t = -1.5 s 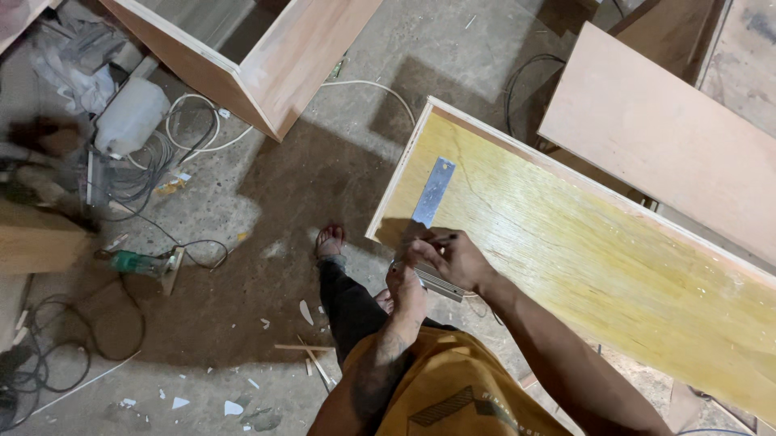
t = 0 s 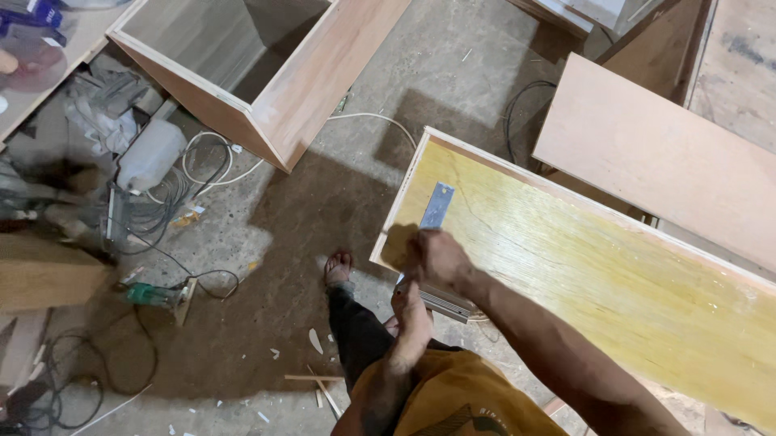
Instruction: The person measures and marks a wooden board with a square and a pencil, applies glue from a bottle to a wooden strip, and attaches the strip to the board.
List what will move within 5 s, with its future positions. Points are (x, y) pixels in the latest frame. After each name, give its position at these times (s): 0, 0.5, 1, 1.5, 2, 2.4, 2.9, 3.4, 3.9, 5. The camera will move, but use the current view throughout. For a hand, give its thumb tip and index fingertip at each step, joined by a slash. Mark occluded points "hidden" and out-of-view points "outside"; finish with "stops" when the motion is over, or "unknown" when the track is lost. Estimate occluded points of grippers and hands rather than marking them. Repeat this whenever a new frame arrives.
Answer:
metal try square: (428, 224) (411, 274) (416, 256) (433, 243) (473, 223) (449, 194) (448, 183) stops
dark pencil: hidden (436, 216) (441, 223) (458, 283) (570, 217) (497, 193) (490, 185) (495, 173) stops
left hand: (410, 287)/(410, 286) (415, 277)/(415, 274) (412, 272)/(423, 282) (424, 265)/(448, 268) (453, 255)/(450, 241) (446, 232)/(436, 213) (442, 225)/(438, 210) (441, 223)/(440, 212) (440, 225)/(440, 219) (442, 218)/(440, 212)
right hand: (414, 267)/(415, 257) (415, 245)/(416, 239) (418, 239)/(414, 239) (449, 311)/(451, 281) (529, 218)/(529, 208) (484, 201)/(490, 178) (489, 186)/(489, 170) (475, 177)/(490, 155) (479, 182)/(488, 159) (487, 184)/(490, 158)

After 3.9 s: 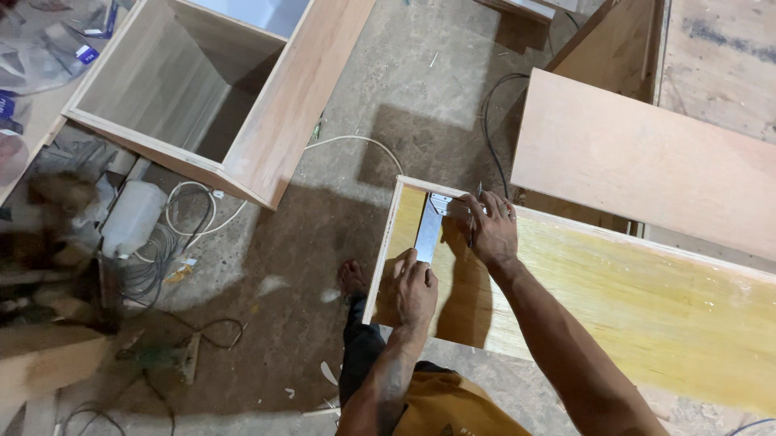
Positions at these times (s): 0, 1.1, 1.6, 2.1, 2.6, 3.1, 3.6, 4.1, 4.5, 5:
dark pencil: (475, 212) (476, 213) (502, 222) (504, 225) (494, 223) stops
right hand: (459, 220)/(465, 197) (469, 222)/(467, 196) (497, 222)/(468, 209) (494, 221)/(471, 213) (480, 232)/(478, 210) (482, 227)/(485, 216) stops

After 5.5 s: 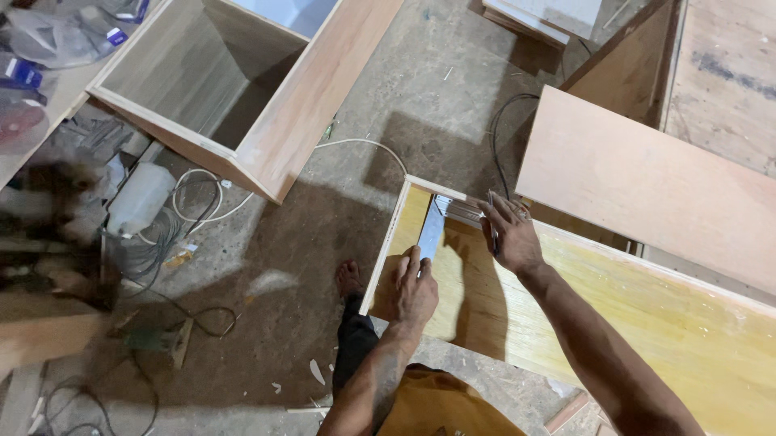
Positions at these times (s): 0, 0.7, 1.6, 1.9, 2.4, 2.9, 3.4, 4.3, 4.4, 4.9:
metal try square: (433, 225) (428, 228) (437, 215) (431, 225) (428, 230) (428, 232) (435, 226) (459, 260) (473, 287) outside
dark pencil: (495, 230) hidden hidden (449, 194) (455, 219) (463, 247) (471, 278) (524, 429) (521, 417) outside
left hand: (430, 272)/(427, 260) (426, 276)/(426, 260) (427, 274)/(427, 263) (427, 276)/(427, 265) (428, 281)/(428, 261) (428, 278)/(428, 264) (429, 273)/(427, 254) (440, 293)/(436, 276) (435, 311)/(436, 301) (528, 358)/(523, 373)
right hand: (483, 220)/(477, 206) (430, 194)/(433, 190) (431, 235)/(427, 228) (439, 210)/(438, 207) (426, 192)/(432, 194) (431, 193)/(440, 198) (450, 269)/(449, 267) (527, 408)/(515, 395) (510, 395)/(536, 386) outside

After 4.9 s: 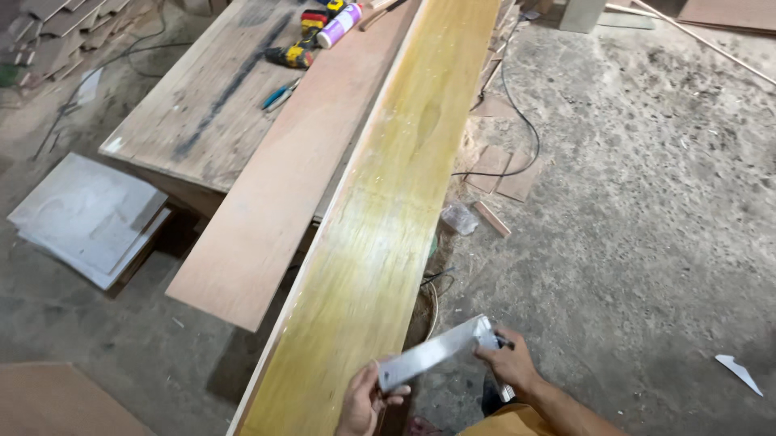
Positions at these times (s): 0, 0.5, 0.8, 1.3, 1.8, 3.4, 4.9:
metal try square: (443, 348) (500, 242) (495, 206) (480, 116) (435, 26) (381, 34) (381, 34)
dark pencil: (503, 342) (547, 268) (542, 234) (520, 155) (498, 79) (403, 19) (399, 19)
left hand: (374, 364)/(394, 359) (540, 259)/(538, 265) (522, 215)/(525, 219) (522, 112)/(505, 123) (469, 32)/(456, 34) (455, 51)/(435, 55) outside
right hand: (471, 343)/(475, 343) (530, 254)/(526, 254) (537, 220)/(535, 220) (523, 127)/(524, 125) (493, 51)/(490, 33) outside outside

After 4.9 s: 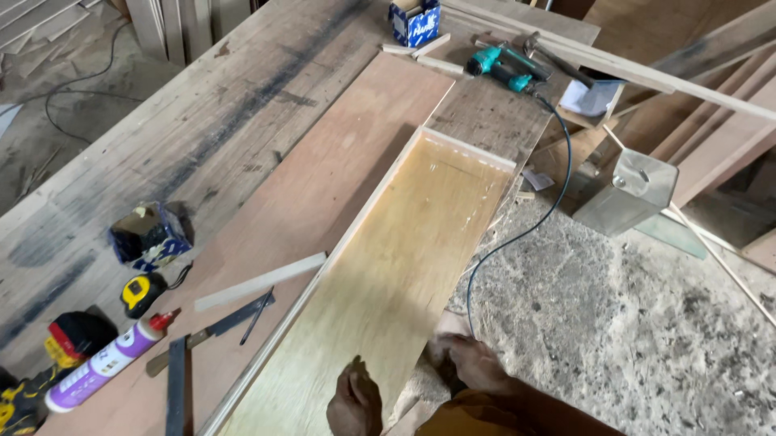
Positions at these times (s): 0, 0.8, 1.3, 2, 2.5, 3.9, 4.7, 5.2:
thin wooden strip: (261, 282) (261, 282) (269, 278) (383, 314) (454, 210) (464, 172) stops
left hand: (357, 370)/(362, 363) (390, 346)/(377, 329) outside (356, 297)/(350, 283) (462, 239)/(449, 221) (482, 168)/(451, 149) (366, 287)/(340, 277) (254, 326)/(247, 332)
right hand: (460, 351)/(438, 340) (372, 288)/(365, 274) (308, 264)/(304, 258) (439, 349)/(433, 344) (493, 244)/(492, 245) (495, 196)/(500, 194) (483, 211)/(486, 192) (480, 243)/(482, 230)

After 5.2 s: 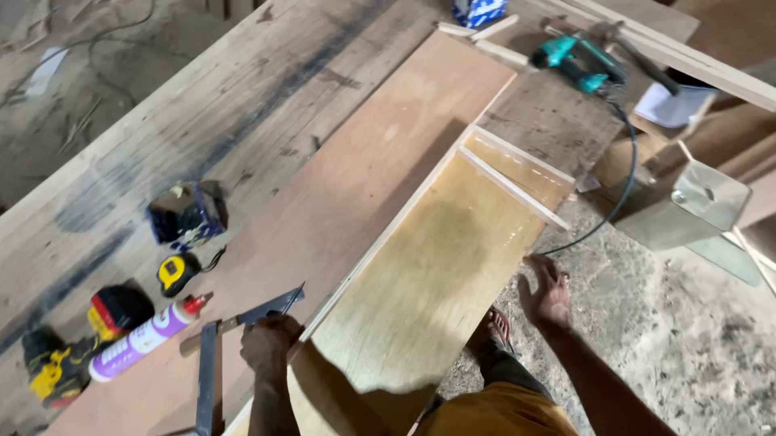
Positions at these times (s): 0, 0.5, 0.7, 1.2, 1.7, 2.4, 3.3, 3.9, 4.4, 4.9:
dark pencil: (292, 302) (440, 277) (527, 238) (569, 231) (557, 229) (560, 223) stops
left hand: (277, 324)/(270, 327) (435, 303)/(435, 296) (525, 272)/(523, 275) (546, 207)/(506, 179) (544, 193)/(497, 169) (549, 187)/(497, 170) stops
right hand: (522, 274)/(527, 260) (505, 287)/(505, 257) (537, 258)/(527, 244) (566, 239)/(562, 217) (555, 227)/(554, 221) (558, 224)/(557, 218) (561, 223)/(557, 213) stops

